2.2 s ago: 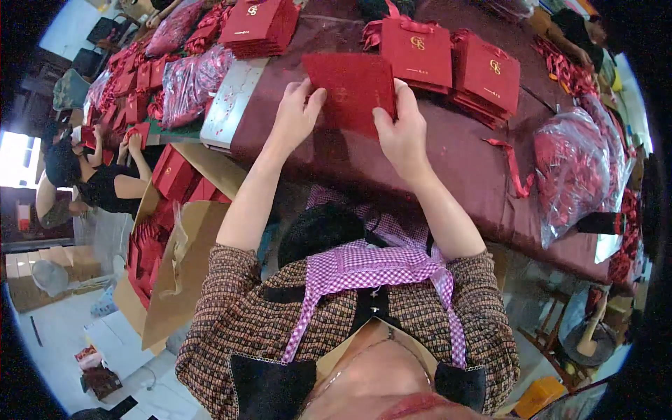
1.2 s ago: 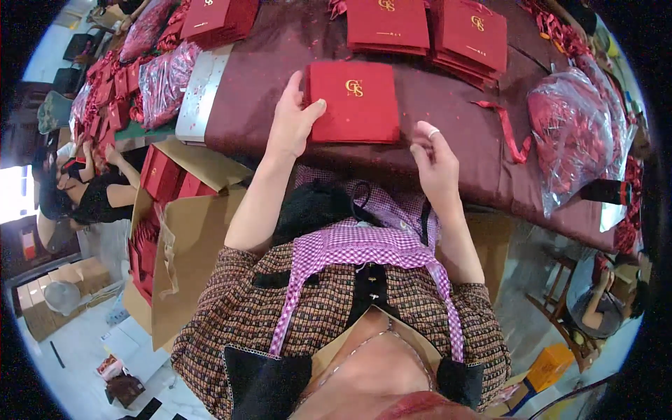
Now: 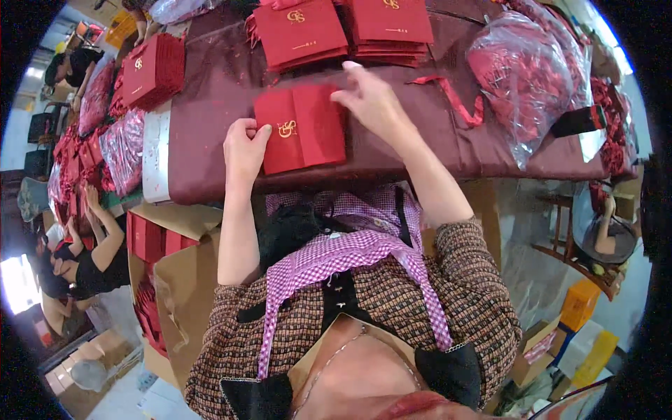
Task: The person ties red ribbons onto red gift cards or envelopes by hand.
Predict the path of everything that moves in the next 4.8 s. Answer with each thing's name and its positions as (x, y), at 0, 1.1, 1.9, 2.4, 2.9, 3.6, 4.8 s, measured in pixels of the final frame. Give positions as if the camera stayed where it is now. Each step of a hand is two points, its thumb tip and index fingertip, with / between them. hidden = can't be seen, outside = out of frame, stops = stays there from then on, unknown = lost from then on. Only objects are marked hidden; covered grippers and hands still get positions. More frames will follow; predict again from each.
red gift bag with gold logo: (300, 127) (312, 143) (316, 153) (318, 158) (325, 157) (341, 156) (333, 151)
red satin ribbon: (455, 99) (384, 101) (371, 99) (367, 101) (369, 103) (395, 89) (334, 128)
left hand: (266, 126)/(253, 123) (285, 129)/(279, 120) (301, 139)/(294, 120) (301, 138)/(297, 123) (306, 140)/(306, 122) (313, 125)/(315, 120) (292, 133)/(287, 131)
right hand: (342, 93)/(351, 62) (328, 132)/(325, 128) (315, 128)/(318, 125) (318, 130)/(318, 128) (323, 127)/(325, 121) (337, 111)/(325, 106) (410, 113)/(419, 119)

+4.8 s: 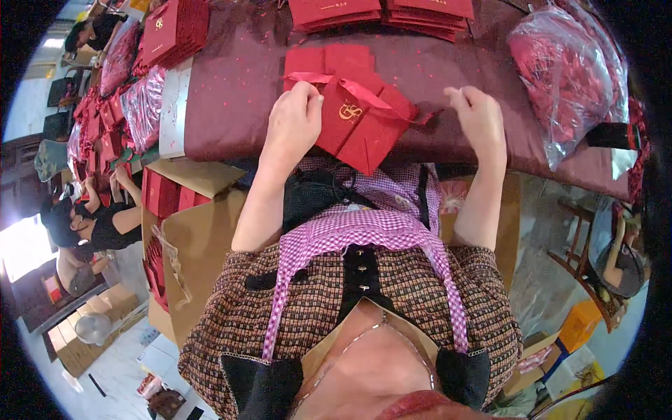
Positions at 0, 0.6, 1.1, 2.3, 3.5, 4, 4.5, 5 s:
red gift bag with gold logo: (360, 119) (374, 101) (373, 96) (381, 86) (373, 108) (393, 137) (411, 145) (382, 131)
red satin ribbon: (362, 93) (384, 68) (369, 73) (362, 66) (351, 73) (364, 96) (360, 96) (340, 77)
left hand: (318, 96)/(312, 93) (331, 91)/(331, 77) (335, 100)/(337, 82) (340, 106)/(340, 89) (348, 113)/(354, 103) (338, 106)/(342, 101) (293, 83)/(293, 73) (343, 113)/(348, 95)
right hand: (445, 89)/(455, 96) (473, 76)/(475, 70) (372, 110)/(370, 102) (357, 105)/(361, 100) (380, 102)/(365, 88) (392, 117)/(390, 117) (405, 99)/(403, 99) (390, 84)/(388, 88)

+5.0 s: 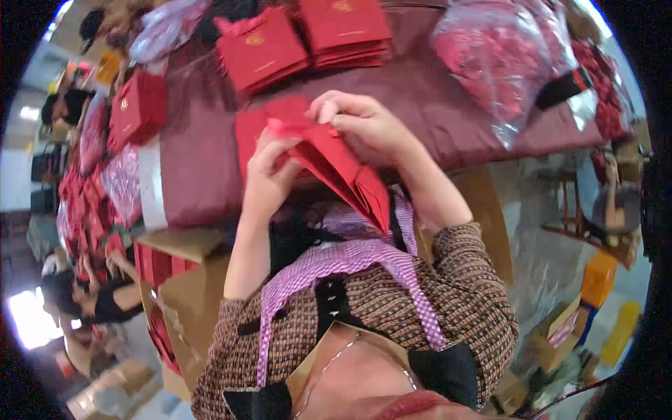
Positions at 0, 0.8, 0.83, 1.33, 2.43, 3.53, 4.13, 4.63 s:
red gift bag with gold logo: (336, 168) (270, 121) stops
red satin ribbon: (289, 128) (214, 132) stops
clear plastic bag of red ribbons: (491, 61) (500, 49) (503, 50) (493, 51) (502, 21) (486, 44) (491, 49) (487, 50)
left hand: (296, 161)/(297, 144) (235, 138)/(228, 125) (235, 138)/(228, 126) (314, 59)/(314, 31) (465, 36)/(471, 61) (458, 80)/(466, 71) (449, 75)/(458, 68) (451, 74)/(455, 70)
right hand: (329, 124)/(328, 128) (484, 79)/(495, 72) (486, 79)/(496, 73) (535, 37)/(543, 37) outside (491, 89)/(494, 82) (476, 93)/(476, 83) (471, 85)/(472, 82)

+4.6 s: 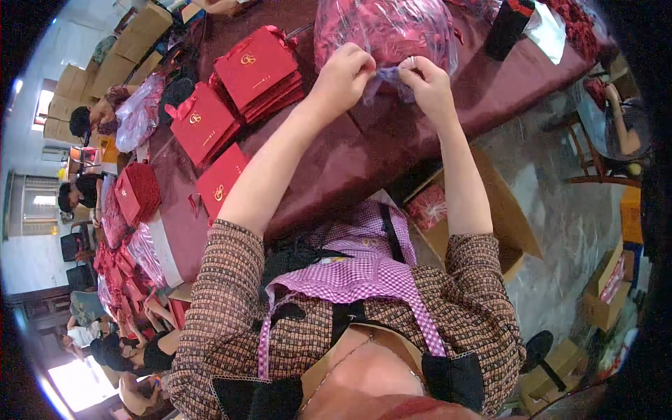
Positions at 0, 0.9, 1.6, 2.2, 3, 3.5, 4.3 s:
left hand: (371, 73)/(372, 67) (375, 78)/(370, 72) (375, 86)/(372, 81) (369, 78)/(367, 73) (374, 80)/(371, 75) (373, 83)/(370, 74) (373, 89)/(372, 79)
right hand: (401, 72)/(401, 68) (400, 79)/(403, 74) (389, 79)/(391, 79) (396, 84)/(393, 74) (387, 81)/(387, 72) (389, 82)/(389, 78) (387, 93)/(381, 79)

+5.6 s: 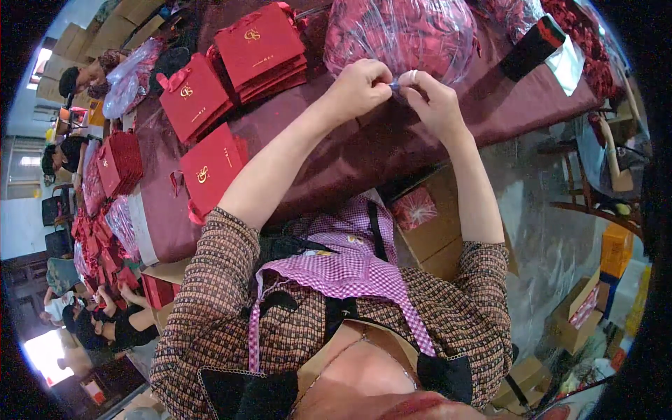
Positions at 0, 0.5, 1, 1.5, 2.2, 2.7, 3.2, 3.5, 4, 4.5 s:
clear plastic bag of red ribbons: (400, 34) (399, 33) (401, 25) (400, 28) (397, 27) (401, 26) (399, 18) (400, 25) (398, 43) (397, 35)
left hand: (384, 86)/(387, 78) (390, 84)/(387, 78) (387, 83)/(388, 76) (389, 86)/(386, 80) (384, 86)/(383, 81) (374, 80)/(384, 65) (373, 76)/(383, 65) (336, 47)/(346, 36) (254, 31)/(260, 13) (373, 99)/(382, 77)
right hand: (406, 89)/(405, 81) (401, 90)/(399, 82) (404, 96)/(405, 88) (403, 94)/(403, 86) (403, 98)/(406, 90) (429, 88)/(430, 85) (393, 97)/(408, 71) (392, 124)/(408, 89) (464, 165)/(460, 161) (410, 128)/(402, 116)

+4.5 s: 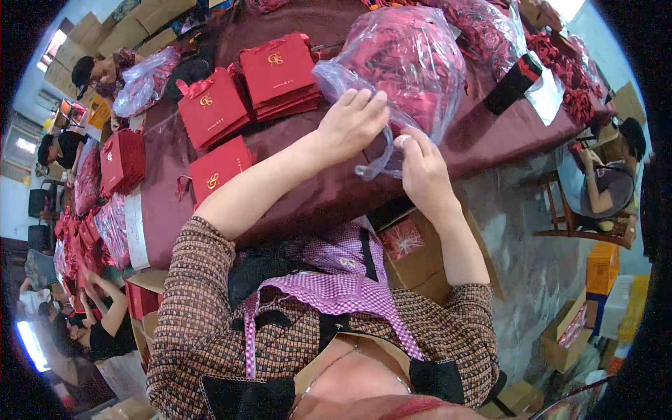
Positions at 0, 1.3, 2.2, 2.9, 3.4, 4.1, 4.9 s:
red satin ribbon: (182, 187) (182, 187) (182, 187) (182, 187) (182, 187) (182, 187) (186, 162)
clear plastic bag of red ribbons: (401, 73) (399, 67) (400, 59) (399, 66) stops
bunch of red ribbons: hidden (387, 115) (368, 98) (367, 120) (370, 114) (366, 120) (366, 120)
left hand: (375, 129)/(384, 110) (343, 127)/(348, 75) (333, 76)/(339, 56) (333, 141)/(340, 122) (240, 196)/(240, 175) (199, 205)/(194, 198) (209, 168)/(208, 169)
right hand: (406, 155)/(400, 143) (417, 143)/(438, 98) (394, 109)/(395, 88) (363, 164)/(355, 156) (396, 125)/(387, 125) (320, 127)/(318, 119) (310, 153)/(291, 137)

